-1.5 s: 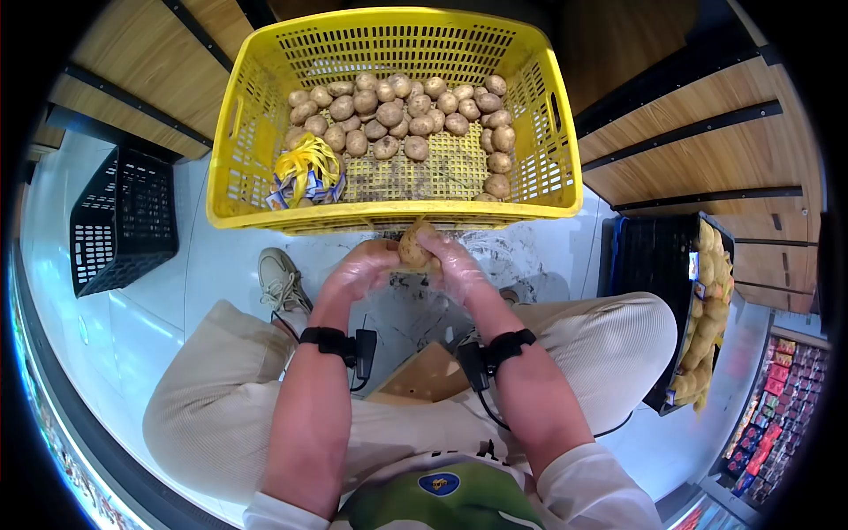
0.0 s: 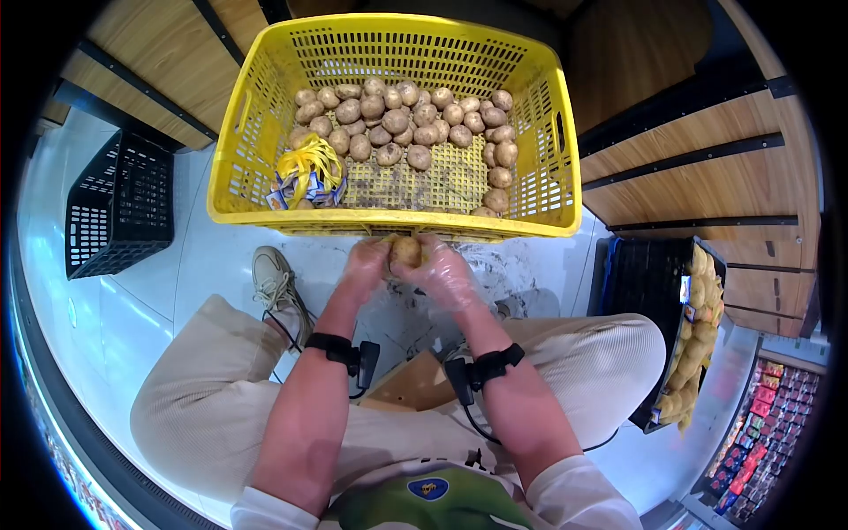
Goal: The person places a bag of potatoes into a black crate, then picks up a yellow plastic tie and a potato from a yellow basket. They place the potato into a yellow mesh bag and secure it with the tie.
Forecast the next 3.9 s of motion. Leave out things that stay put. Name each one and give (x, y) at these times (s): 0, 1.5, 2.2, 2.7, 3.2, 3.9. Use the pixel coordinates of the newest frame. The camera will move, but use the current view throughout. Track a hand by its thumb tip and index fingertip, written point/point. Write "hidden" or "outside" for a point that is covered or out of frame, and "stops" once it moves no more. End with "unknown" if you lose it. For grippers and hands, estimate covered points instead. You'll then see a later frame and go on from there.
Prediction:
yellow mesh bag: (392, 261) (408, 266) (413, 259) (391, 264) (388, 265) (386, 269)
left hand: (393, 235)/(396, 238) (406, 241)/(410, 252) (421, 256)/(423, 262) (416, 278)/(427, 282) (430, 283)/(441, 288) (430, 294)/(419, 302)
right hand: (397, 267)/(418, 235) (413, 260)/(436, 266) (418, 259)/(424, 266) (418, 258)/(409, 261) (401, 278)/(394, 274) (404, 303)/(399, 286)

